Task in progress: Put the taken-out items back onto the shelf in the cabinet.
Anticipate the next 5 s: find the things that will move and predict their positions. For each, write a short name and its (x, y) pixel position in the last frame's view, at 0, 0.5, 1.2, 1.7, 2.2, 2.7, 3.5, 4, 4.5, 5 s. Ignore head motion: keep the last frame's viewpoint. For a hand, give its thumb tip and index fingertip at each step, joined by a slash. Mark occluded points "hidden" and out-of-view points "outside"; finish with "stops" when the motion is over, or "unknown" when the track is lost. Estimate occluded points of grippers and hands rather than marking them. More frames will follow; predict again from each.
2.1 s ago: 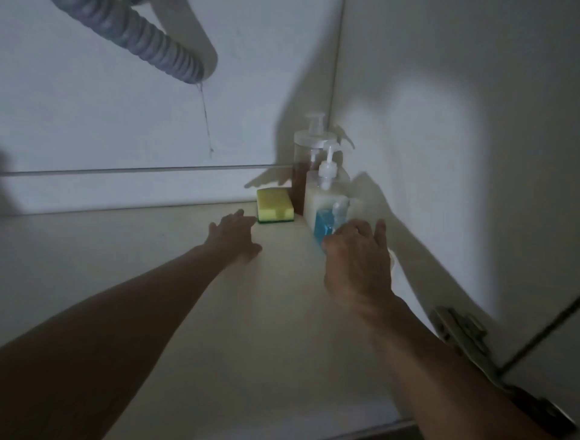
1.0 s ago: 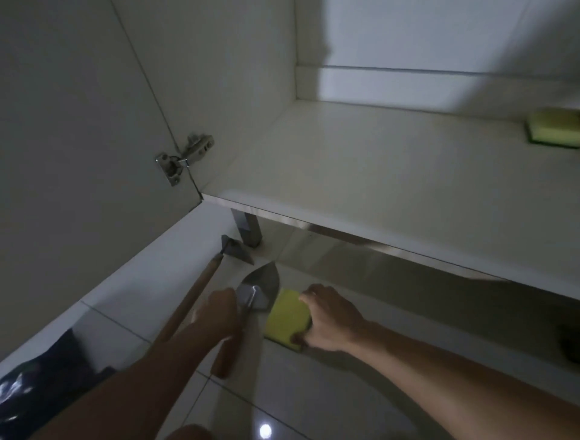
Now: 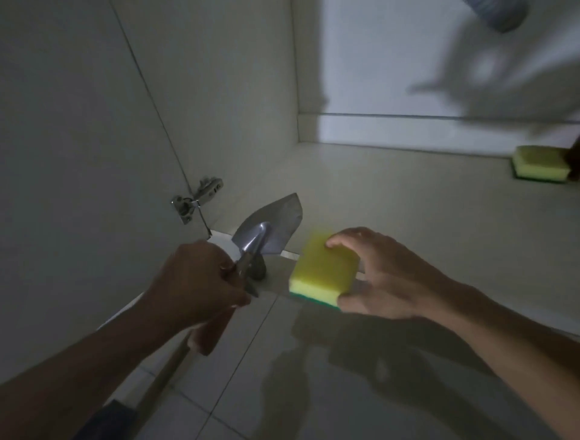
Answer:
yellow and green sponge: (324, 269) (467, 198) (492, 168) (496, 160) stops
small trowel with wooden handle: (246, 259) (388, 188) (443, 174) stops
small hoe with long wooden handle: (172, 365) (172, 365) (172, 365) (172, 365) (172, 365) (172, 365) (174, 333) (143, 353) (156, 300) (320, 170)
left hand: (250, 301)/(238, 282) (396, 213)/(373, 197) (445, 178)/(440, 164) (451, 177)/(446, 165) (444, 171)/(418, 166) (260, 271)/(257, 263) (166, 367)/(174, 360) (152, 397)/(153, 373) (156, 363)/(159, 343) (310, 222)/(306, 213)
right hand: (333, 306)/(322, 240) (478, 218)/(462, 184) (497, 184)/(494, 165) (510, 166)/(496, 163) (485, 165)/(478, 155) (313, 224)/(310, 215) (214, 306)/(220, 308) (196, 311)/(200, 308) (223, 222)/(225, 227) (342, 136)/(337, 147)

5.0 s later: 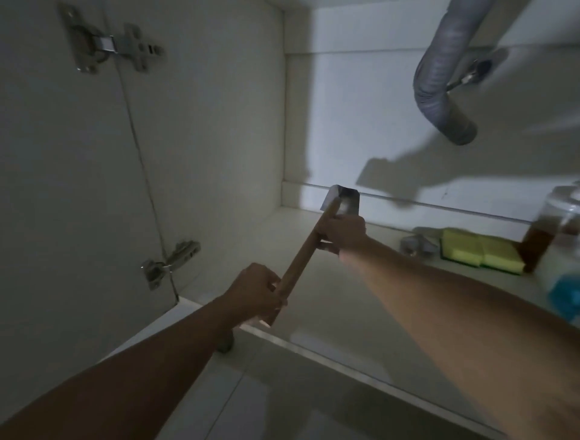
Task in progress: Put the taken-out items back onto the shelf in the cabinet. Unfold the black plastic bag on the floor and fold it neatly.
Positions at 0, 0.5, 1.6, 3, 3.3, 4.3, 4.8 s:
small hoe with long wooden handle: (304, 256) (348, 252) (362, 254) (363, 246) stops
left hand: (288, 301)/(285, 289) (339, 284)/(336, 276) (359, 282)/(342, 271) outside unknown
right hand: (324, 215)/(319, 225) (348, 240)/(353, 234) (365, 242)/(372, 246) outside unknown

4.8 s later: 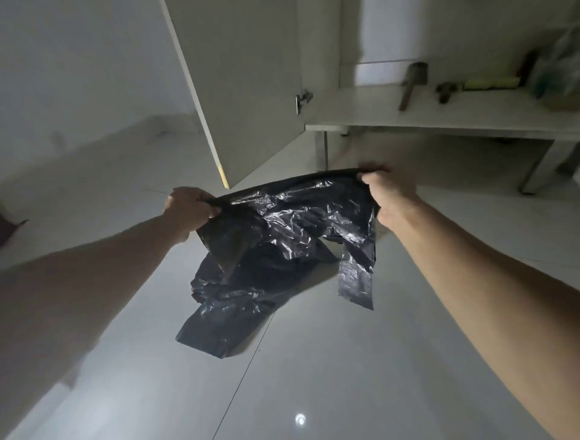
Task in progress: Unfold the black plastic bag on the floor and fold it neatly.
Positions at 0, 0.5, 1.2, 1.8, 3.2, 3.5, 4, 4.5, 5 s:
black plastic bag: (295, 218) (374, 323) (396, 387) (407, 267) (439, 328) (440, 327) (438, 333) (437, 330) (434, 330)
left hand: (218, 209)/(220, 202) (289, 285)/(294, 280) (380, 330)/(366, 295) (350, 173)/(350, 162) (387, 395)/(374, 373) (423, 387)/(402, 340) (419, 380)/(405, 335) (407, 371)/(394, 331) (431, 354)/(423, 316)
right hand: (355, 179)/(356, 165) (463, 293)/(458, 292) (401, 272)/(392, 249) (529, 159)/(527, 160) outside (480, 402)/(491, 367) (468, 387)/(487, 357) (463, 394)/(480, 363) (459, 362)/(471, 331)

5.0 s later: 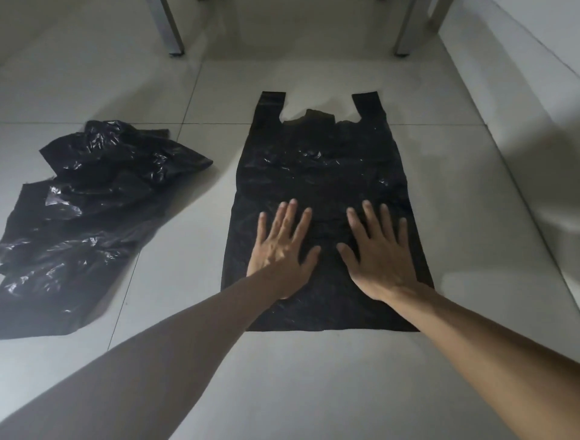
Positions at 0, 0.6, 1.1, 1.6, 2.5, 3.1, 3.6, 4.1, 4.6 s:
black plastic bag: (322, 218) (320, 221) (319, 219) (317, 212) (315, 205) (320, 217) (316, 208) (322, 216) (301, 213)
left hand: (317, 244)/(306, 206) (302, 192)/(286, 161) (311, 169)/(303, 138) (283, 157)/(266, 132) (278, 129)/(253, 109) (308, 218)/(294, 187) (310, 247)/(293, 208) (288, 299)/(283, 255) (191, 236)/(188, 204)
right hand: (343, 242)/(353, 208) (340, 181)/(355, 153) (337, 176)/(353, 152) (325, 137)/(339, 114) (337, 139)/(370, 121) (337, 177)/(348, 141) (337, 234)/(348, 201) (368, 284)/(388, 252) (255, 203)/(261, 160)

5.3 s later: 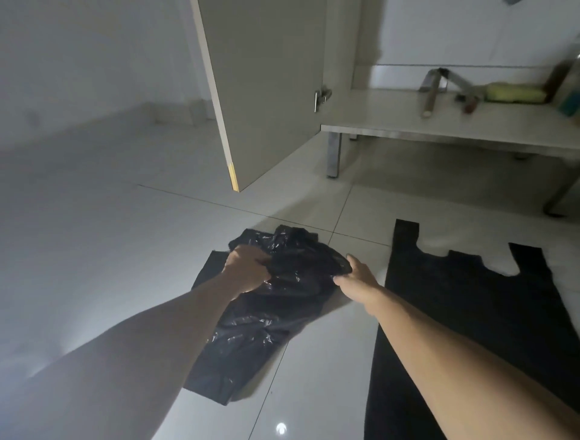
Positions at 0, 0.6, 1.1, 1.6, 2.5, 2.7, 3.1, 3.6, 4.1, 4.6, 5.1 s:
black plastic bag: (290, 259) (298, 240) (337, 237) (338, 356) (346, 361) (374, 367) (450, 338) outside (519, 330) (482, 362) (491, 379)
left hand: (266, 274)/(270, 263) (230, 226)/(221, 219) (278, 217)/(276, 235) (255, 336)/(250, 342) (362, 273)/(406, 241) (393, 282)/(433, 272) (404, 236)/(408, 230) (554, 20)/(560, 13) (428, 413)/(447, 415) outside outside
right hand: (337, 276)/(348, 255) (377, 231)/(372, 226) (412, 232)/(402, 222) (504, 412)/(477, 402) (435, 298)/(425, 295) (500, 309)/(482, 308) outside outside outside outside outside

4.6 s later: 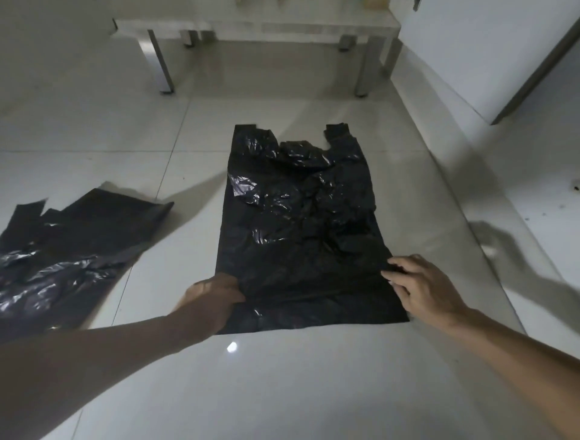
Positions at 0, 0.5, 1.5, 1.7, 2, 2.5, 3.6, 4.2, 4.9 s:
black plastic bag: (304, 222) (306, 233) (303, 230) (302, 229) (300, 231) (299, 230) (301, 231) (300, 219) (294, 210)
left hand: (225, 319)/(242, 312) (226, 327)/(232, 330) (285, 296)/(257, 250) (285, 294)/(255, 249) (285, 297)/(254, 251) (285, 296)/(253, 250) (289, 228)/(272, 200) (295, 201)/(286, 178) (267, 149)/(255, 131)
right hand: (396, 287)/(386, 275) (402, 317)/(389, 300) (338, 285)/(347, 254) (343, 283)/(354, 253) (329, 263)/(332, 235) (339, 262)/(352, 236) (322, 208)/(327, 189) (319, 185)/(331, 167) (319, 183)/(331, 164)

